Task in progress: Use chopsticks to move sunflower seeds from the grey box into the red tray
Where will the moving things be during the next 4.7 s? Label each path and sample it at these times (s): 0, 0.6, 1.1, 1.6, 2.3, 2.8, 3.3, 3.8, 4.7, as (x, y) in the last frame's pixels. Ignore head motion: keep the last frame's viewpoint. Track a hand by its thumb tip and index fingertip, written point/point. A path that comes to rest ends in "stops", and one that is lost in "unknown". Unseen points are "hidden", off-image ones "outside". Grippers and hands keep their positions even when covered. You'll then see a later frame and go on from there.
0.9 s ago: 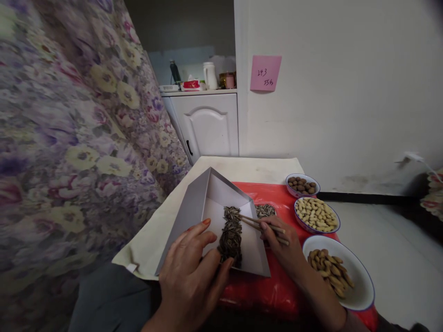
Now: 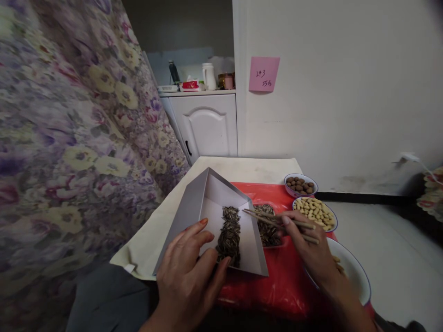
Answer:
pair of wooden chopsticks: (280, 223) (261, 228) (271, 223) (295, 218) (292, 216) (290, 217) (281, 220) (262, 227) (296, 216)
right hand: (283, 219)/(277, 220) (261, 224)/(256, 228) (276, 220)/(270, 222) (295, 212)/(290, 212) (294, 213)/(289, 214) (292, 211)/(288, 213) (284, 216)/(278, 217) (263, 224)/(258, 226) (296, 212)/(292, 211)

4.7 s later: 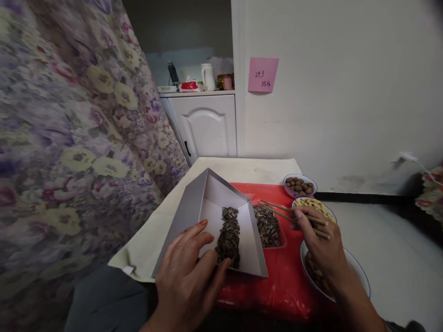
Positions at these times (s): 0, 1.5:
pair of wooden chopsticks: (296, 217) (301, 224)

